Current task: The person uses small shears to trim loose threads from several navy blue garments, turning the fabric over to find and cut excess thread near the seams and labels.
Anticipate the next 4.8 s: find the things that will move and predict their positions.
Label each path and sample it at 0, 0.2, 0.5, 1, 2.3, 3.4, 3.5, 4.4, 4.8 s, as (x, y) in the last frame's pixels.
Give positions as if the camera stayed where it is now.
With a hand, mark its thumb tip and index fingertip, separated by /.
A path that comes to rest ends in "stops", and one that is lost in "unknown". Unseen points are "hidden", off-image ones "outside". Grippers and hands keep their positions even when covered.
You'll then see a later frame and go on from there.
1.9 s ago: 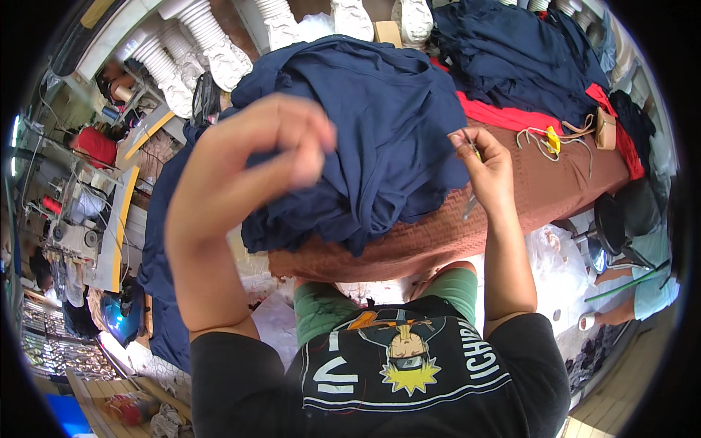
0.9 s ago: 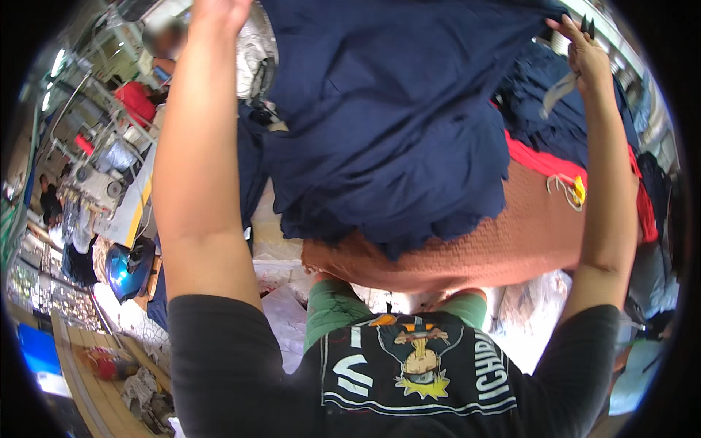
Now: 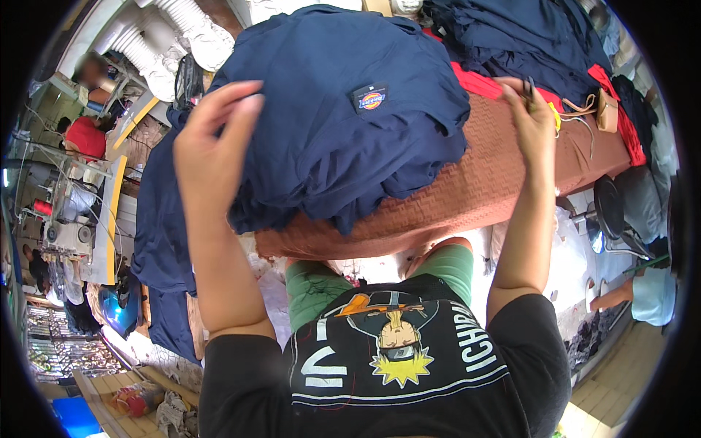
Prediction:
small thread shears: (529, 91) (430, 98) (462, 122) (404, 131) (407, 136) (404, 134) (406, 112) (392, 104) (403, 137)
navy blue T-shirt with logo label: (334, 109) (330, 97) (342, 103) (344, 110) (334, 134) (328, 132) (331, 130) (333, 96) (335, 96)
left hand: (256, 109)/(250, 93) (365, 113)/(358, 93) (345, 147)/(343, 147) (346, 120)/(340, 111) (351, 98)/(357, 89) (348, 153)/(340, 121) (354, 142)/(346, 111) (354, 118)/(352, 115) (356, 117)/(354, 114)
right hand: (496, 90)/(492, 85) (405, 100)/(403, 85) (434, 121)/(434, 116) (391, 131)/(388, 115) (379, 139)/(393, 126) (385, 140)/(391, 120) (377, 117)/(384, 106) (371, 109)/(386, 107) (391, 144)/(399, 132)

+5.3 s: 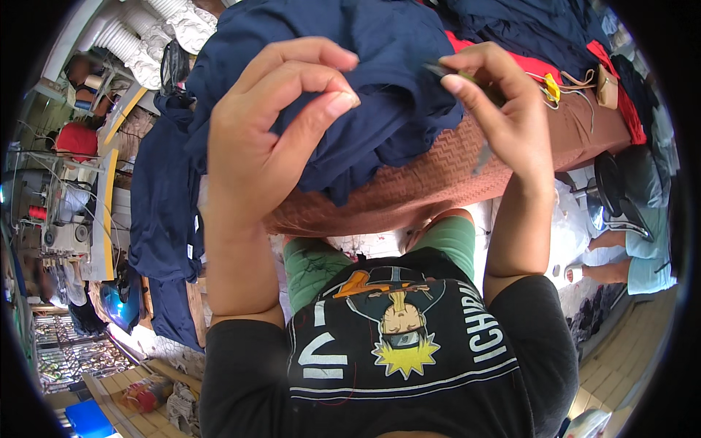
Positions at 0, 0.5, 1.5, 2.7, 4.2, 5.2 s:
small thread shears: (460, 79) (426, 104) (433, 99) (441, 6) (359, 26) (396, 41)
navy blue T-shirt with logo label: (367, 88) (340, 69) (338, 73) (330, 66) (296, 98) (313, 75)
left hand: (335, 81)/(341, 78) (341, 125)/(343, 120) (378, 185)/(371, 178) (273, 48)/(264, 35) (157, 161)/(190, 153) (269, 52)/(268, 30)
right hand: (442, 85)/(449, 70) (414, 113)/(423, 86) (426, 101)/(436, 90) (404, 14)/(418, 6) (343, 40)/(354, 21) (354, 57)/(369, 54)

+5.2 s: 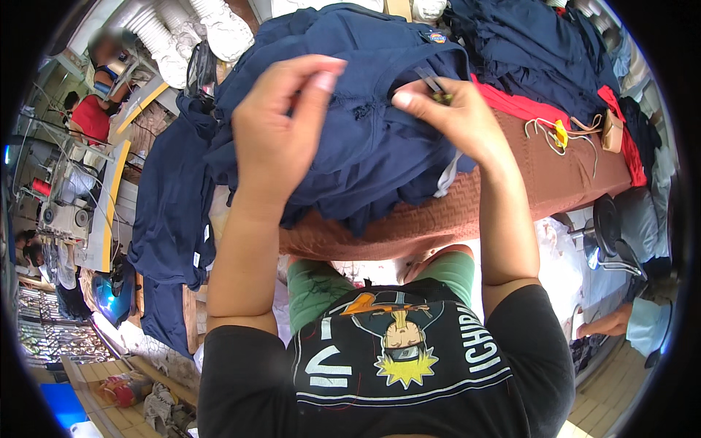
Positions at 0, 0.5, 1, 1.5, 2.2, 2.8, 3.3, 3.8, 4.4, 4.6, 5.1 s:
small thread shears: (436, 89) (431, 110) (429, 102) (436, 125) (424, 124) (439, 144) (417, 133) (433, 138) (423, 146) (428, 149) (422, 157)
navy blue T-shirt with logo label: (356, 109) (363, 114) (353, 97) (354, 158) (352, 160) (358, 158) (343, 104) (343, 100) (343, 99) (340, 101) (356, 109)
left hand: (323, 81)/(325, 59) (371, 112)/(383, 85) (391, 126)/(389, 120) (394, 118)/(386, 120) (396, 113)/(388, 115) (342, 141)/(345, 150) (392, 144)/(389, 118) (390, 138)/(388, 136) (392, 138)/(390, 137) (390, 134)/(386, 145) (370, 164)/(369, 139)
right hand: (397, 99)/(407, 96) (402, 113)/(396, 123) (403, 107)/(398, 104) (424, 133)/(426, 119) (412, 133)/(417, 122) (419, 153)/(412, 122) (394, 137)/(395, 131) (415, 151)/(420, 130) (411, 156)/(418, 139) (417, 155)/(422, 139) (395, 167)/(399, 166)

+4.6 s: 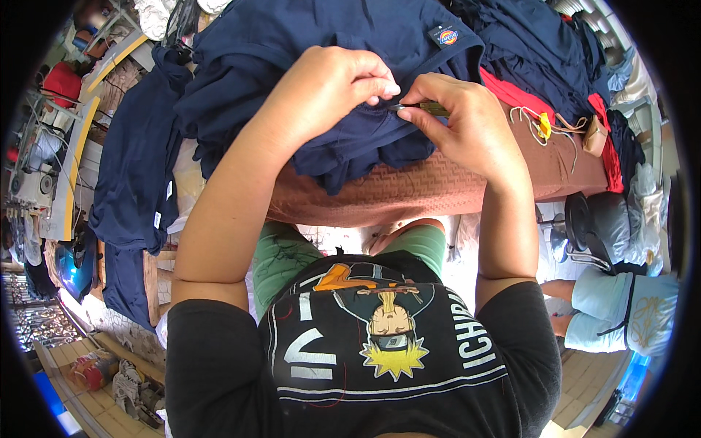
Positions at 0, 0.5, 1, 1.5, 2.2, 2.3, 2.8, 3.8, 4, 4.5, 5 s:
small thread shears: (425, 107) (414, 116) (422, 131) (408, 103) (411, 122) (410, 124) (411, 129) (412, 131) (415, 134) (417, 138) (420, 139)
navy blue T-shirt with logo label: (340, 44) (352, 57) (352, 59) (360, 55) (339, 59) (339, 57) (355, 75) (357, 60) (349, 76) (355, 58) (354, 62)
left hand: (389, 85)/(381, 96) (360, 115)/(362, 89) (360, 88)/(359, 94) (366, 80)/(359, 85) (358, 101)/(360, 92) (360, 95)/(363, 92) (314, 62)/(323, 85) (370, 104)/(368, 106) (230, 99)/(252, 160) (375, 121)/(374, 106) (370, 96)/(370, 100)
right hand: (412, 112)/(419, 96) (386, 122)/(389, 123) (395, 128)/(405, 117) (393, 111)/(403, 91) (401, 120)/(399, 104) (401, 122)/(399, 106) (403, 123)/(402, 109) (405, 127)/(403, 112) (407, 127)/(404, 113) (413, 127)/(409, 114) (407, 138)/(405, 118)

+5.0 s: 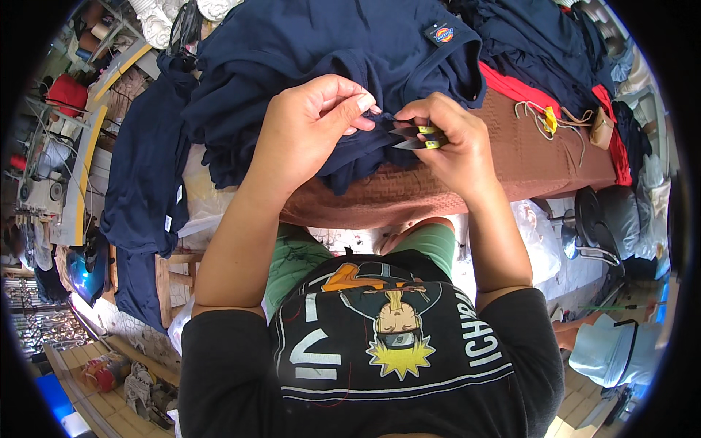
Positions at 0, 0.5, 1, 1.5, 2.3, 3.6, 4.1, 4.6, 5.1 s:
small thread shears: (421, 137) (401, 110) (404, 97) (425, 103) (414, 102) (440, 98) (404, 144) (481, 4) (474, 32)
navy blue T-shirt with logo label: (350, 64) (350, 60) (340, 64) (338, 59) (338, 58) (322, 96) (325, 63) (338, 66) (343, 66)
left hand: (368, 96)/(369, 101) (366, 95)/(364, 95) (376, 114)/(370, 107) (374, 93)/(374, 97) (381, 99)/(378, 99) (304, 196)/(303, 181) (348, 98)/(320, 69) (287, 32)/(298, 29) (303, 48)/(293, 35)
right hand: (408, 136)/(404, 116) (380, 117)/(383, 99) (378, 106)/(384, 90) (405, 113)/(409, 103) (400, 117)/(401, 98) (411, 94)/(417, 94) (377, 127)/(382, 95) outside (416, 24)/(438, 16)

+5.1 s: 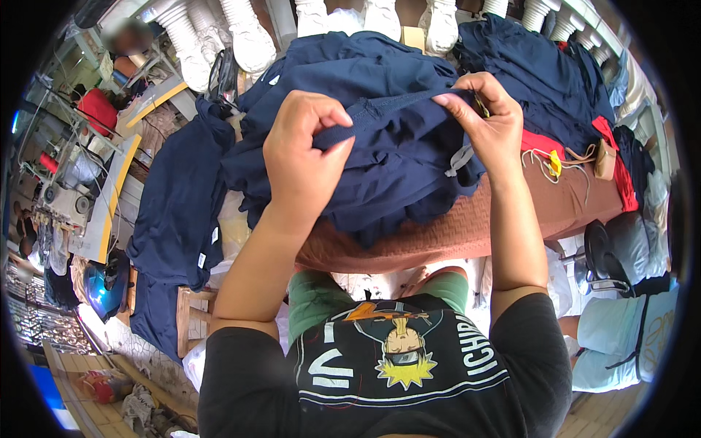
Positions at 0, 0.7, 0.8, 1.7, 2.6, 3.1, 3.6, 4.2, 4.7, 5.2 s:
small thread shears: (480, 105) (468, 193) (462, 187) (457, 203) (453, 110) (444, 56) (498, 53) (538, 55) (450, 142) (384, 156)
navy blue T-shirt with logo label: (378, 142) (373, 142) (378, 140) (381, 153) (315, 156) (321, 126) (308, 84) (359, 126) (356, 136) (336, 152)
left hand: (346, 124)/(341, 116) (397, 174)/(374, 175) (405, 178)/(385, 172) (412, 196)/(406, 179) outside (275, 111)/(277, 93) outside (310, 71)/(307, 54) (347, 135)/(344, 122) (281, 241)/(287, 225)
right hand: (434, 101)/(451, 92) (420, 191)/(426, 166) (417, 185)/(421, 171) (436, 208)/(447, 187) (559, 418)/(530, 424) (429, 68)/(420, 40) unknown

